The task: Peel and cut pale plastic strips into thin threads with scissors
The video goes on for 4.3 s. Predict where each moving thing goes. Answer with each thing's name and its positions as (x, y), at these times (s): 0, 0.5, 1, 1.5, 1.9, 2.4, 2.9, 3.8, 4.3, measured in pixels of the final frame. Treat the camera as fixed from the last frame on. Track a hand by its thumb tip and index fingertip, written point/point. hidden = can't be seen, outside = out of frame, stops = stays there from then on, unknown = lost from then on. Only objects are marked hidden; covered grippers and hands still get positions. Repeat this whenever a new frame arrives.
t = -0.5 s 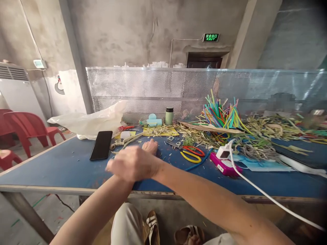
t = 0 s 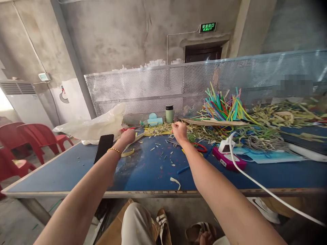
pale husk-like strip: (137, 138) (148, 130) (161, 120) (159, 126) (158, 127) (159, 123) (161, 124) (159, 124) (168, 133)
right hand: (173, 125)/(171, 129) (163, 128)/(163, 133) (161, 125)/(160, 128) (160, 129)/(160, 133) (158, 129)/(160, 133) (156, 129)/(161, 129) (161, 127)/(162, 130) (161, 130)/(162, 133) unknown

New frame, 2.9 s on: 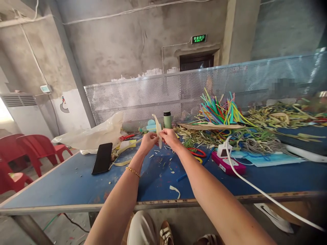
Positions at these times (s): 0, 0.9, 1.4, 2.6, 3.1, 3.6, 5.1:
pale husk-like strip: (158, 130) (158, 132) (165, 139) (167, 134) (160, 134) (153, 132) (153, 134)
left hand: (160, 139)/(159, 139) (160, 136)/(157, 140) (166, 144)/(165, 145) (165, 139)/(163, 142) (157, 133)/(157, 137) (149, 132)/(151, 136) (145, 129)/(147, 134)

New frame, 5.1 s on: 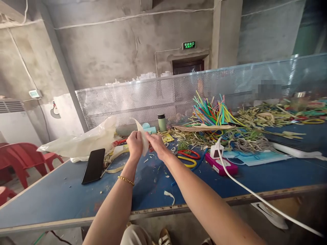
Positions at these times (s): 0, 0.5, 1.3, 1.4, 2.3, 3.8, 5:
pale husk-like strip: (144, 138) (148, 133) (148, 130) (148, 131) (147, 133) (147, 131) (151, 130)
left hand: (138, 132)/(141, 138) (150, 132)/(148, 140) (151, 138)/(149, 141) (150, 138)/(147, 141) (150, 139)/(148, 141) (148, 135)/(147, 138) (155, 137)/(151, 138)

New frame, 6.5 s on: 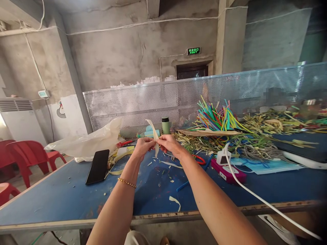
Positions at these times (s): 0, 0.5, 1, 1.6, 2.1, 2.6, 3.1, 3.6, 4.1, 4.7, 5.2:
pale husk-like strip: (155, 137) (156, 139) (156, 134) (189, 126) (167, 132) (159, 141) (156, 141) (156, 142) (157, 141) (158, 138) (185, 123)
left hand: (157, 142)/(156, 145) (158, 143)/(155, 146) (155, 142)/(152, 144) (150, 149)/(148, 149) (153, 151)/(150, 153) (148, 152)/(146, 155) (159, 146)/(157, 149) (157, 146)/(156, 149) (158, 145)/(156, 148) (155, 147)/(154, 148) (147, 155)/(145, 156)
right hand: (155, 141)/(158, 143) (155, 142)/(159, 146) (154, 140)/(155, 143) (188, 120)/(183, 127) (166, 134)/(167, 136) (156, 145)/(159, 146) (155, 144)/(159, 146) (156, 145)/(159, 147) (156, 144)/(160, 147) (161, 137)/(161, 139) (181, 125)/(179, 129)

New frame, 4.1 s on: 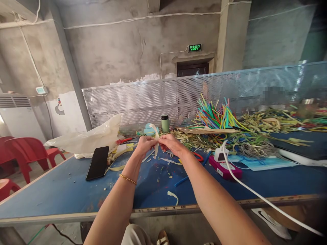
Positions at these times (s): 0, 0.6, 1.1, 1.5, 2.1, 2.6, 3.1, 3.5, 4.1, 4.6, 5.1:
pale husk-like strip: (156, 138) (157, 135) (184, 121) (165, 133) (161, 140) (156, 143) (156, 144) (155, 141) (151, 144) (147, 157) (148, 157)
left hand: (157, 142)/(155, 145) (155, 144)/(154, 145) (146, 152)/(145, 153) (150, 146)/(148, 147) (152, 142)/(152, 145) (158, 142)/(156, 144) (159, 140)/(156, 144) (160, 143)/(156, 147) (156, 143)/(153, 145) (150, 155)/(148, 155) (145, 158)/(145, 155)
right hand: (155, 141)/(160, 144) (161, 134)/(161, 136) (180, 122)/(178, 126) (164, 135)/(164, 139) (160, 139)/(161, 142) (156, 142)/(159, 144) (156, 141)/(160, 143) (158, 139)/(160, 141) (172, 137)/(172, 135) (160, 141)/(160, 146) (159, 147)/(159, 152)

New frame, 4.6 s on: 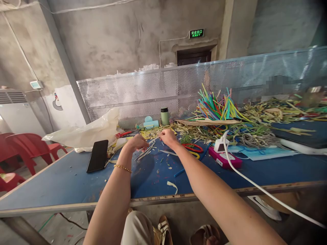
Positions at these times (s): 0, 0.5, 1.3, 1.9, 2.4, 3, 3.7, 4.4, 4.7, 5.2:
pale husk-like strip: (147, 149) (147, 149) (144, 134) (149, 138) (153, 130) (156, 137) (157, 138) (158, 132) (159, 131) (157, 128)
left hand: (150, 147)/(147, 148) (145, 150)/(144, 148) (147, 139)/(145, 137) (152, 137)/(149, 139) (154, 127)/(155, 130) (159, 131)/(157, 136) (162, 130)/(161, 135) (161, 131)/(157, 138) (158, 130)/(155, 138) (158, 130)/(155, 137)
right hand: (160, 133)/(160, 138) (159, 140)/(159, 144) (147, 151)/(145, 152) (153, 140)/(155, 142) (149, 130)/(153, 136) (156, 127)/(157, 137) (158, 126)/(158, 134) (158, 124)/(157, 128) (162, 122)/(160, 125) (160, 122)/(163, 126)

